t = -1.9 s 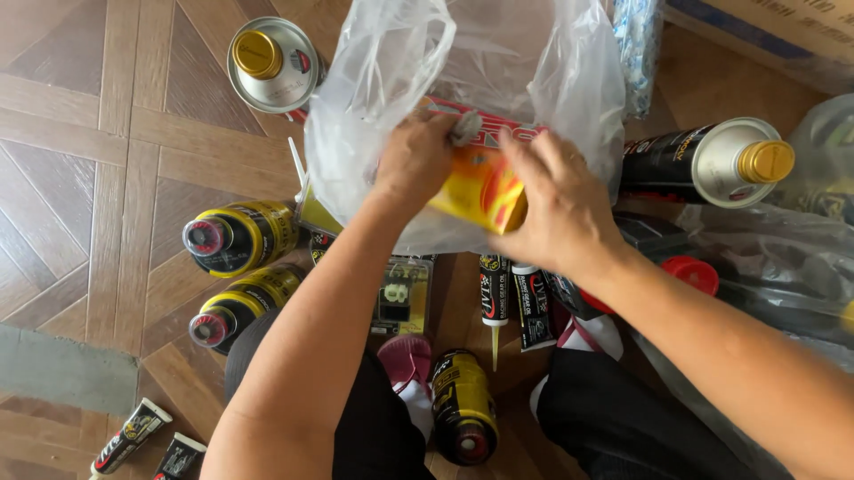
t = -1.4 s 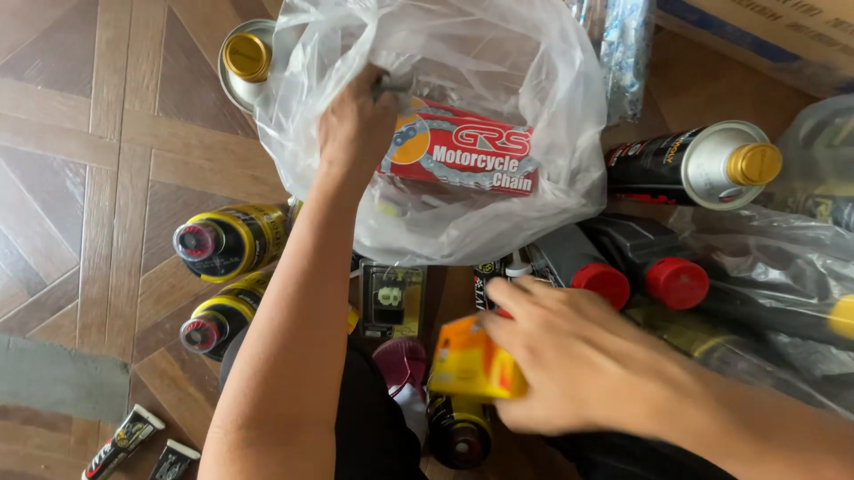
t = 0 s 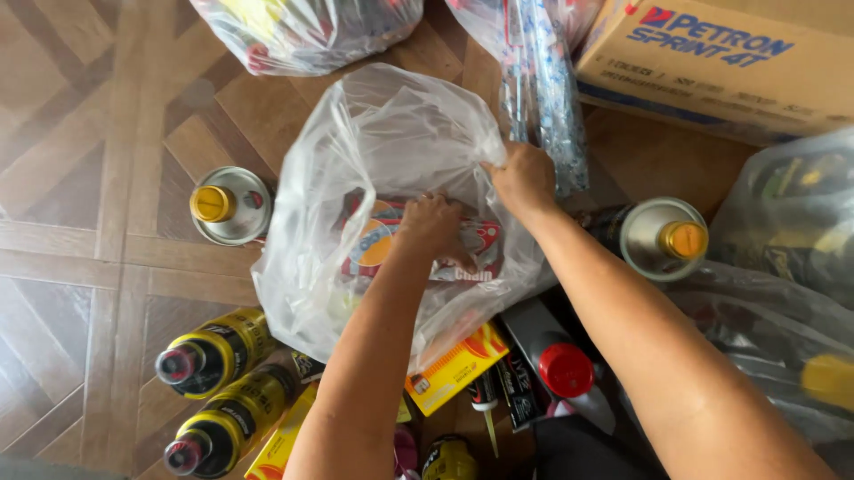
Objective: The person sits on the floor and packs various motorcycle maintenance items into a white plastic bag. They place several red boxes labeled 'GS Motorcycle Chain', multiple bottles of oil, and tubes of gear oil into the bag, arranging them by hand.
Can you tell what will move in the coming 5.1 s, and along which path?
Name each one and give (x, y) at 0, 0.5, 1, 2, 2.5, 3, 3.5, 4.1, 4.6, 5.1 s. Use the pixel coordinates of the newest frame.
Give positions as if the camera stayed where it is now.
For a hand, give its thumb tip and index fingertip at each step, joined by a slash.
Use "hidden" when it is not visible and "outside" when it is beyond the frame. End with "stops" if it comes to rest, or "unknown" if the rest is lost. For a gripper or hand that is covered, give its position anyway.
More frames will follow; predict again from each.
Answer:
translucent white plastic bag: (400, 213) (381, 236) (399, 224) (385, 226) (436, 240) (439, 224) (472, 210) (461, 208) (464, 223) (477, 216)
grey-white cloth rag: hidden (416, 237) (443, 221) hidden hidden hidden hidden hidden hidden hidden
red motorcycle chain box: (424, 243) (421, 270) (417, 267) (446, 271) stops
black metal can with gold cap: (647, 237) (647, 237) (647, 237) (640, 213) (665, 217) (774, 226) (533, 178) (496, 193) (511, 207) (511, 207)
left hand: (473, 274)/(457, 212) (416, 265)/(414, 228) (444, 245)/(439, 224) (512, 216)/(506, 219) (489, 270)/(487, 258) (441, 330)/(438, 322) (438, 309)/(425, 305) (427, 263)/(432, 250) (499, 309)/(505, 281) (477, 332)/(479, 313)
right hand: (480, 163)/(493, 157) (485, 182)/(487, 129) (632, 185)/(682, 144) (610, 217)/(674, 177) (637, 211)/(679, 174) outside (513, 177)/(548, 125) (469, 201)/(492, 146) (529, 243)/(535, 241) (584, 309)/(577, 304)

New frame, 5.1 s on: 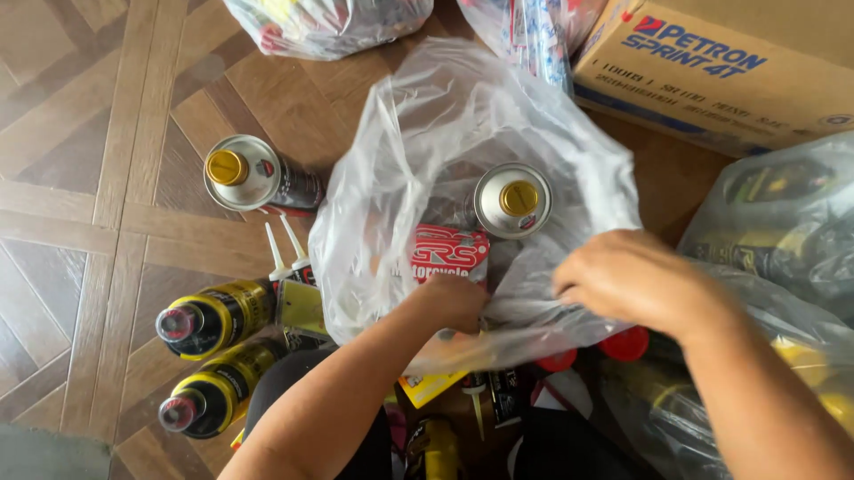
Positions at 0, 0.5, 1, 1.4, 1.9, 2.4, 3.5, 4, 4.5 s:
translucent white plastic bag: (470, 213) (432, 229) (419, 244) stops
grey-white cloth rag: hidden hidden (499, 244) (442, 262) (471, 225) hidden (540, 223) (570, 218) (544, 226)
red motorcycle chain box: (440, 257) (432, 259) (397, 288) stops
red and black metal can with gold cap: (256, 176) (256, 176) (256, 176) (224, 214) outside (415, 337) (445, 193) (447, 210) (447, 210)
yellow and black bottle: (218, 319) (218, 319) (218, 319) (218, 319) (218, 319) (218, 319) (218, 319) (218, 319) (191, 330)
left hand: (466, 325)/(468, 308) (413, 277)/(395, 240) (259, 147)/(191, 118) (266, 189)/(211, 188) (125, 338)/outside (457, 372)/(429, 286) (468, 215)/(416, 168) (236, 320)/(185, 287) (218, 348)/(130, 334)
right hand: (566, 301)/(559, 298) (491, 288)/(494, 246) (472, 267)/(497, 271) (440, 292)/(480, 273) (479, 250)/(478, 192) (522, 217)/(517, 180) (539, 209)/(535, 202) (567, 186)/(568, 176) (543, 199)/(528, 193)

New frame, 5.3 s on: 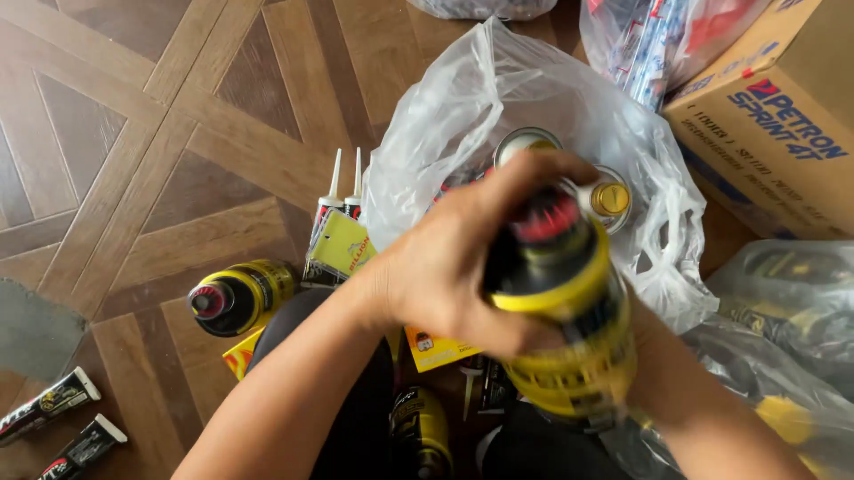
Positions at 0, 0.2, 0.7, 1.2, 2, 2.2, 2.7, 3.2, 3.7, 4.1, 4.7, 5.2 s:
translucent white plastic bag: (534, 173) (534, 173) (536, 241) (498, 245) (498, 245) (498, 245) (530, 239) (544, 242) (528, 242) (525, 244) (587, 220) (587, 220)
grey-white cloth rag: (576, 247) (565, 247) (450, 344) (485, 264) (324, 266) (409, 236) hidden hidden hidden hidden (692, 296) (642, 311)
yellow and black bottle: (560, 307) (513, 274) (479, 174) (441, 180) (477, 178) stops
yellow and black bottle: (242, 296) (242, 296) (242, 296) (242, 296) (178, 343) outside (577, 278) (614, 298) (615, 300) (632, 308) (631, 295) (631, 295)
dark oil bottle with red cap: (581, 379) (581, 379) (581, 379) (581, 379) (581, 379) (581, 379) (581, 379) (581, 379) (581, 379) (581, 379) (570, 371) (573, 244)
left hand: (542, 351)/(583, 182) (504, 292)/(520, 158) (493, 204)/(488, 132) (468, 241)/(460, 212) (295, 326)/(223, 277) (310, 394)/(259, 265) (563, 324)/(571, 221) (578, 336)/(605, 251) (583, 328)/(617, 264) (601, 338)/(611, 309) (541, 359)/(589, 346) (602, 294)/(588, 243)
right hand: (603, 240)/(533, 242) (558, 249)/(534, 245) (459, 355)/(452, 357) (467, 290)/(465, 272) (310, 267)/(310, 259) (411, 254)/(399, 239) (529, 337)/(529, 325) (573, 329)/(595, 336) (579, 346)/(596, 339) (622, 329)/(620, 329) (715, 306)/(682, 279) (656, 309)/(670, 276)

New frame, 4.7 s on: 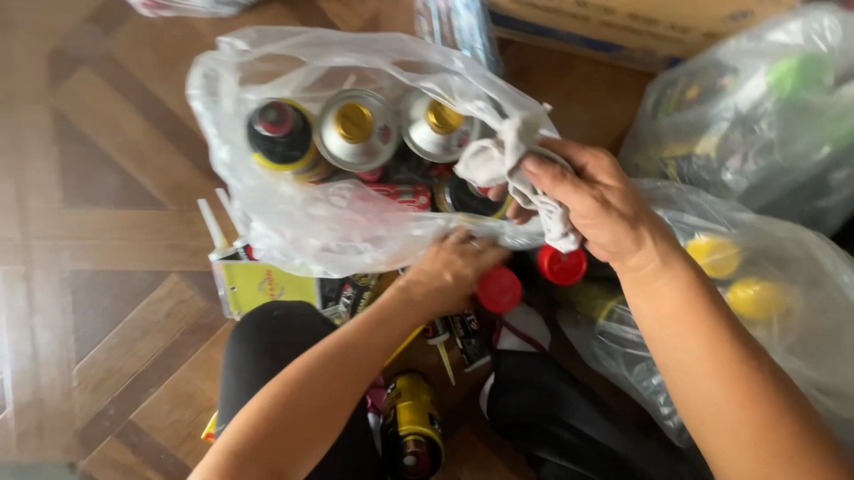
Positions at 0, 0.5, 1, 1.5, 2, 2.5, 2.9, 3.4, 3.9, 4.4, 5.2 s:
translucent white plastic bag: (374, 153) (374, 153) (374, 153) (399, 178) (403, 190) (377, 190) (377, 190) (377, 190) (377, 190) (377, 190) (407, 169)
grey-white cloth rag: (514, 171) (410, 226) (494, 231) (398, 333) (413, 342) (434, 332) (462, 320) (529, 289) (310, 225) hidden hidden
dark oil bottle with red cap: (494, 285) (352, 185) (384, 226) (383, 194) (425, 203) (427, 204) (431, 206) (396, 224) stops
dark oil bottle with red cap: (562, 264) (562, 264) (562, 264) (562, 264) (562, 264) (557, 266) (560, 260) (460, 334) (239, 182) (357, 237) (306, 203)
left hand: (466, 287)/(499, 254) (392, 222)/(376, 174) (368, 272)/(331, 176) (408, 206)/(348, 168) (460, 228)/(405, 179) (451, 249)/(393, 168) (433, 251)/(391, 224) (407, 398)/(425, 288) (197, 199)/(168, 177) (319, 257)/(309, 168) (329, 265)/(334, 266)
right hand: (532, 171)/(501, 158) (427, 216)/(408, 179) (462, 190)/(430, 200) (413, 346)/(412, 334) (440, 358)/(425, 343) (543, 291)/(565, 238) (556, 287)/(577, 244) (487, 353)/(464, 269) (309, 314)/(268, 297) (346, 269)/(318, 177) (286, 218)/(273, 116)

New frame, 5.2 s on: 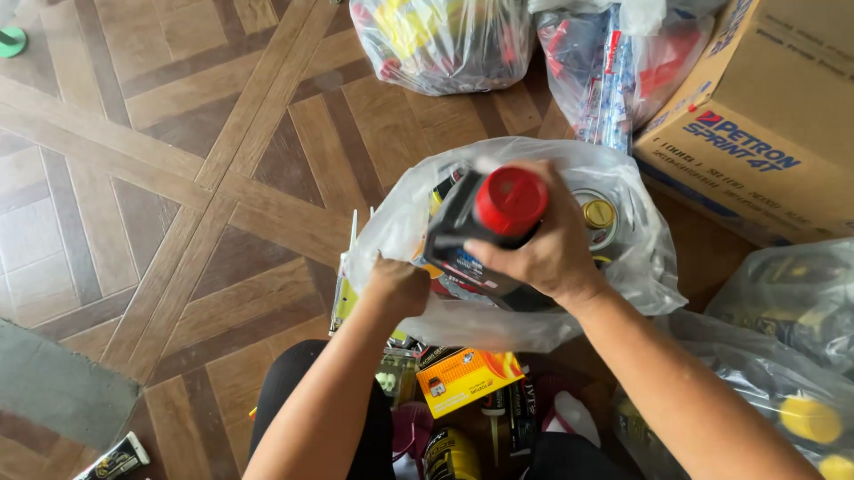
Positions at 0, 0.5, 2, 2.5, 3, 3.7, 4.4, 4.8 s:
translucent white plastic bag: (514, 240) (506, 256) (484, 227) stops
grey-white cloth rag: hidden hidden (583, 232) (593, 280) hidden hidden hidden (592, 154)
yellow and black bottle: (451, 456) (451, 456) (487, 450) (510, 255) (514, 294) (530, 257) (569, 220) (542, 192)
dark oil bottle with red cap: (491, 240) (471, 288) stops
left hand: (414, 293)/(416, 295) (398, 314)/(401, 313) (480, 463)/(493, 441) (532, 264)/(512, 181) (516, 236)/(522, 160) (531, 217)/(534, 169) (582, 232)/(578, 87) (541, 266)/(500, 117)
right hand: (461, 244)/(498, 173) (508, 282)/(460, 251) (610, 233)/(607, 195) (560, 367)/(561, 296) (564, 368)/(540, 284) (563, 358)/(551, 227) (598, 330)/(587, 180) (542, 280)/(573, 146)

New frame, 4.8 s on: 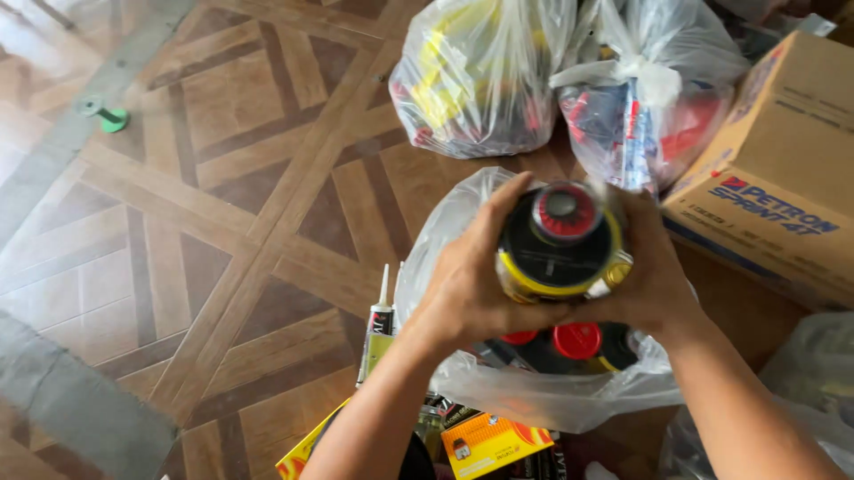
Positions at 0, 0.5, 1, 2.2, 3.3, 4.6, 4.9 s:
translucent white plastic bag: (540, 307) (540, 307) (509, 300) (528, 288) (511, 281) (513, 289) (524, 285)
yellow and black bottle: (560, 243) (517, 243) (532, 242) (429, 239) (428, 241) (440, 243) (429, 251)
left hand: (561, 314)/(517, 178) (514, 302)/(470, 195) (377, 227)/(378, 229) (443, 313)/(443, 316) (393, 236)/(395, 240) (397, 264)/(395, 268) (392, 265)/(390, 264)
right hand: (564, 327)/(589, 199) (502, 300)/(517, 191) (527, 278)/(571, 196) (432, 268)/(437, 209) (436, 266)/(428, 215) (424, 248)/(418, 256) (445, 244)/(441, 241)

